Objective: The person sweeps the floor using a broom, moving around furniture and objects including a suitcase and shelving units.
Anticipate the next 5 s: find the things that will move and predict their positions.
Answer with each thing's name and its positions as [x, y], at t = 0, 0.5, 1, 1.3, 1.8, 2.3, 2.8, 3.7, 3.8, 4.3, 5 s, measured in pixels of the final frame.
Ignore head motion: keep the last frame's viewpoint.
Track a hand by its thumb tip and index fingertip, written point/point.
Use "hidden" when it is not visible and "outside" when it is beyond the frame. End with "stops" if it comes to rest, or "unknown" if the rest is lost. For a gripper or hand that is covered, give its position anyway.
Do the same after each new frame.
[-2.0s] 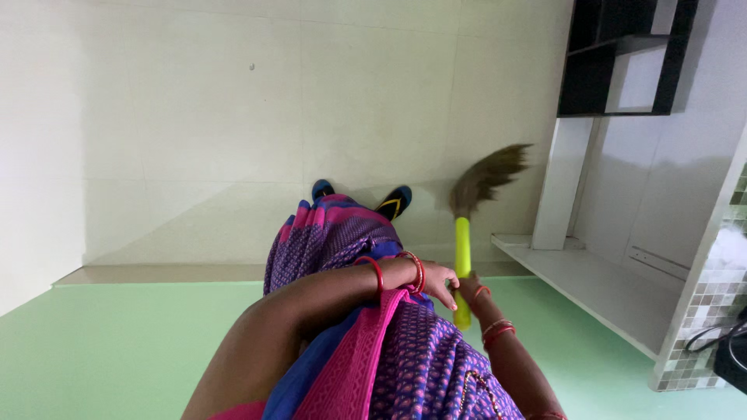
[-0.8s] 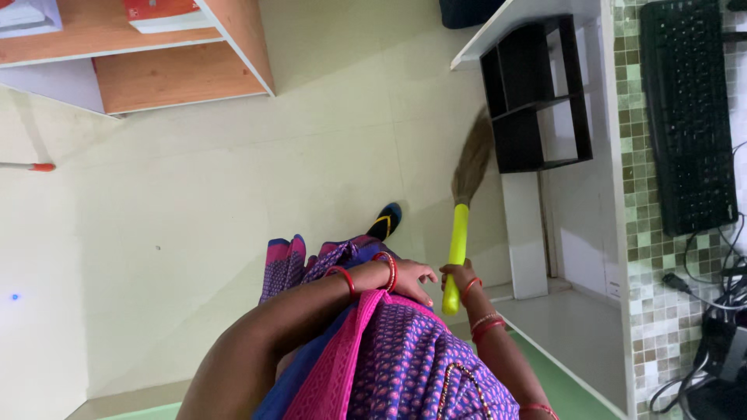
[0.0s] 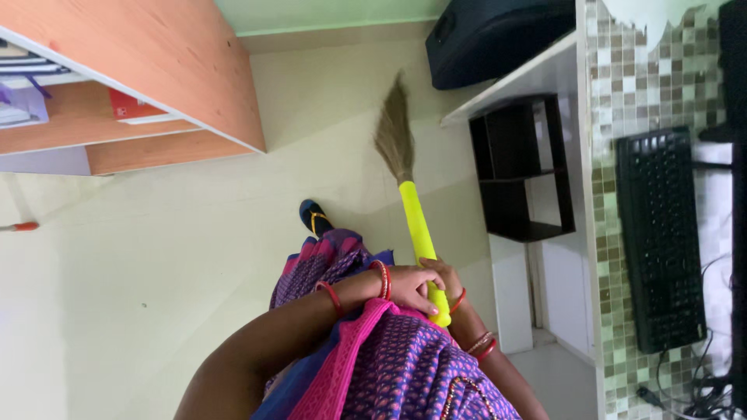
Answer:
grass broom with neon yellow handle: [407, 187] [383, 103] [340, 131] [342, 123] [363, 90] [358, 213] [382, 157] [431, 14] [426, 21] [397, 71] [375, 57]
dark blue suitcase: [496, 37] [496, 37] [496, 37] [496, 37] [496, 37] [496, 37] [496, 37] [511, 33] [512, 33] [462, 23] [308, 42]
left hand: [430, 312]/[436, 287] [387, 204]/[373, 160] [390, 216]/[390, 198] [423, 176]/[423, 174] [454, 166]/[437, 149] [452, 199]/[406, 162] [437, 129]/[412, 85] [488, 26]/outside [488, 30]/outside [470, 55]/[461, 27] [447, 44]/[427, 14]
right hand: [422, 259]/[417, 261] [379, 153]/[382, 158] [374, 196]/[376, 176] [403, 179]/[399, 155] [420, 136]/[409, 110] [404, 200]/[399, 206] [410, 140]/[406, 153] [532, 16]/[531, 7] [533, 22]/[531, 12] outside [304, 16]/[304, 8]

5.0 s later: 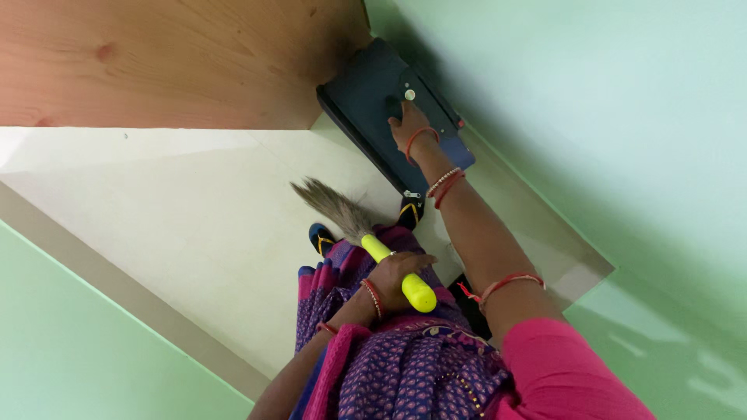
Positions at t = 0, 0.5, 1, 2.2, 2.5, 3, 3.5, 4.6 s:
grass broom with neon yellow handle: [369, 241] [374, 232] [348, 282] [508, 263] [497, 267] [490, 260] [516, 284] [437, 269]
dark blue suitcase: [394, 119] [375, 93] stops
left hand: [422, 295]/[434, 259] [397, 284]/[416, 254] [321, 410]/[333, 402] [446, 275]/[466, 259] [390, 266]/[428, 245] [401, 284]/[424, 261] [416, 273]/[443, 254] [321, 311]/[348, 292]
right hand: [392, 120]/[404, 109] [387, 193]/[392, 182] [338, 268]/[344, 261] [466, 235]/[466, 243] [443, 239]/[463, 261] [445, 239]/[464, 255] [477, 256]/[486, 277] [385, 292]/[415, 291]

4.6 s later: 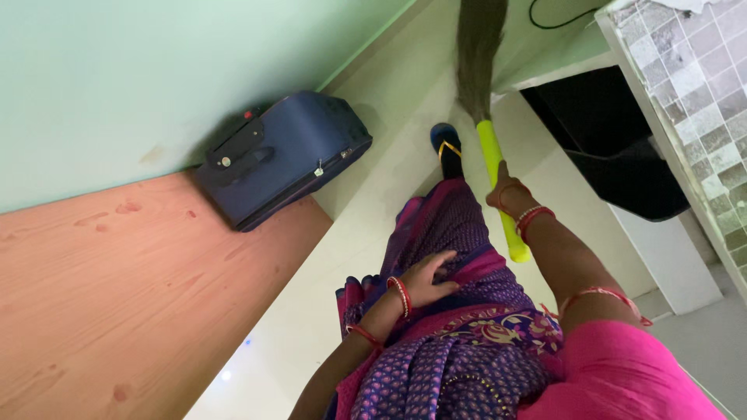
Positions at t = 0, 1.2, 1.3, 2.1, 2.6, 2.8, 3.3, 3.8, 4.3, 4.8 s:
grass broom with neon yellow handle: [484, 126] [477, 110] [471, 118] [472, 223] [460, 161] [469, 192] [456, 268] [455, 343] [533, 292] [497, 346]
left hand: [456, 286]/[452, 247] [420, 236]/[403, 201] [432, 248]/[421, 212] [498, 324]/[499, 283] [569, 329]/[555, 280] [581, 326]/[558, 277] [585, 361]/[569, 325] [592, 410]/[571, 369] [635, 418]/[611, 364] outside/[609, 410]
right hand: [492, 197]/[507, 158] [455, 124]/[454, 132] [457, 133]/[454, 143] [532, 311]/[533, 260] [511, 217]/[504, 176] [539, 240]/[515, 197] [509, 298]/[493, 265] [543, 358]/[510, 326] [623, 351]/[611, 320] [555, 363]/[554, 359]

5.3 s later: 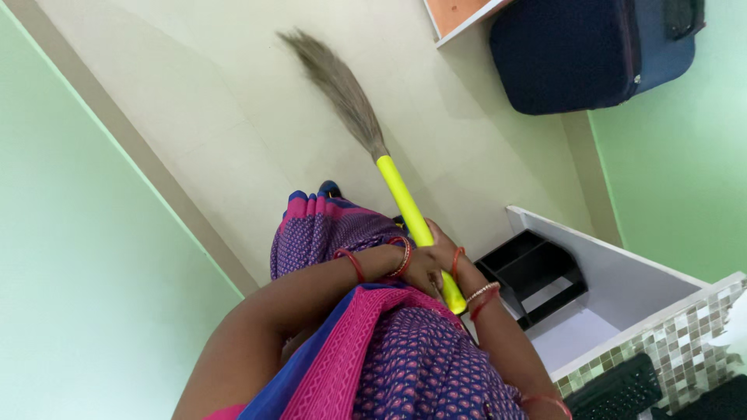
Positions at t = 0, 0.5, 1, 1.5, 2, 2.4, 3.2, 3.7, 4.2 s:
grass broom with neon yellow handle: [384, 162] [480, 216] [476, 113] [486, 124] [372, 115] [358, 53] outside outside outside
left hand: [421, 311]/[424, 290] [466, 274]/[469, 249] [506, 229]/[497, 203] [514, 218]/[506, 192] [436, 199]/[425, 156] [397, 183]/[398, 150] [429, 30]/[389, 9] [423, 26]/[379, 26] [422, 42]/[408, 51]
right hand: [414, 249]/[416, 221] [472, 267]/[471, 265] [480, 170]/[480, 172] [513, 195]/[516, 168] [410, 180]/[406, 165] [395, 150]/[398, 127] outside [362, 20]/[369, 3] [411, 49]/[404, 22]

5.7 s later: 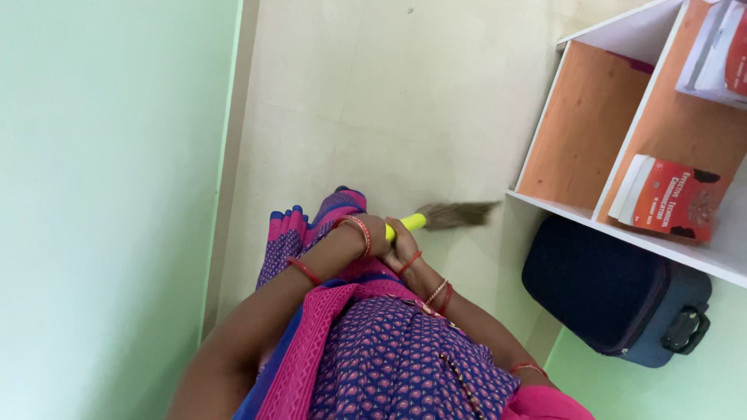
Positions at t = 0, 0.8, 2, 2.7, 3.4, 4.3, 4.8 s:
grass broom with neon yellow handle: [418, 220] [385, 76] [442, 286] [443, 191] [462, 340] [340, 312] [364, 231]
left hand: [385, 251]/[382, 239] [397, 159]/[371, 145] [546, 271]/[520, 267] [540, 289]/[505, 262] [528, 308]/[491, 285] [470, 312]/[431, 303] [517, 283]/[477, 261]
right hand: [390, 213]/[382, 216] [365, 127]/[363, 134] [484, 258]/[478, 251] [505, 206]/[509, 195] [486, 295]/[465, 295] [385, 301]/[382, 288] [415, 236]/[416, 226]

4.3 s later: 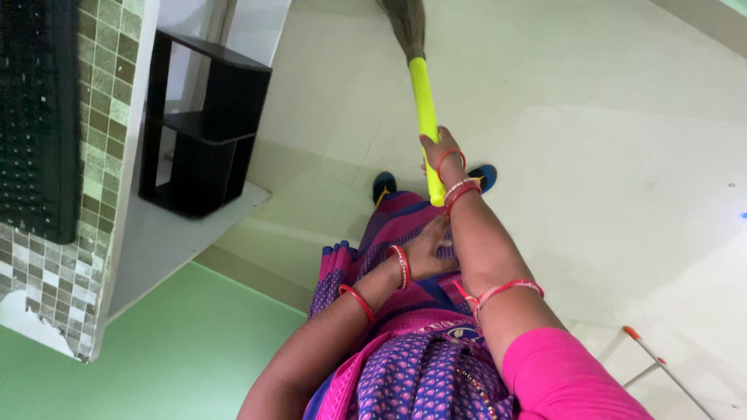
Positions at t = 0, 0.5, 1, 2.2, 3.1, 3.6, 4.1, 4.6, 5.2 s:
grass broom with neon yellow handle: [417, 64] [526, 130] [557, 174] [746, 245] outside [559, 252] [644, 313] outside [690, 267]
left hand: [462, 262]/[458, 209] [486, 315]/[493, 269] [472, 368]/[490, 329] [669, 395]/[653, 346] [676, 399]/[663, 327] [625, 378]/[587, 348] [641, 372]/[612, 338] [693, 374]/[661, 336] outside
right hand: [421, 136]/[431, 133] [502, 193]/[503, 193] [505, 249]/[513, 244] [683, 287]/[681, 283] [724, 304]/[719, 301] [544, 309]/[552, 286] [601, 367]/[606, 363] [707, 346]/[713, 348] [689, 226]/[693, 212]

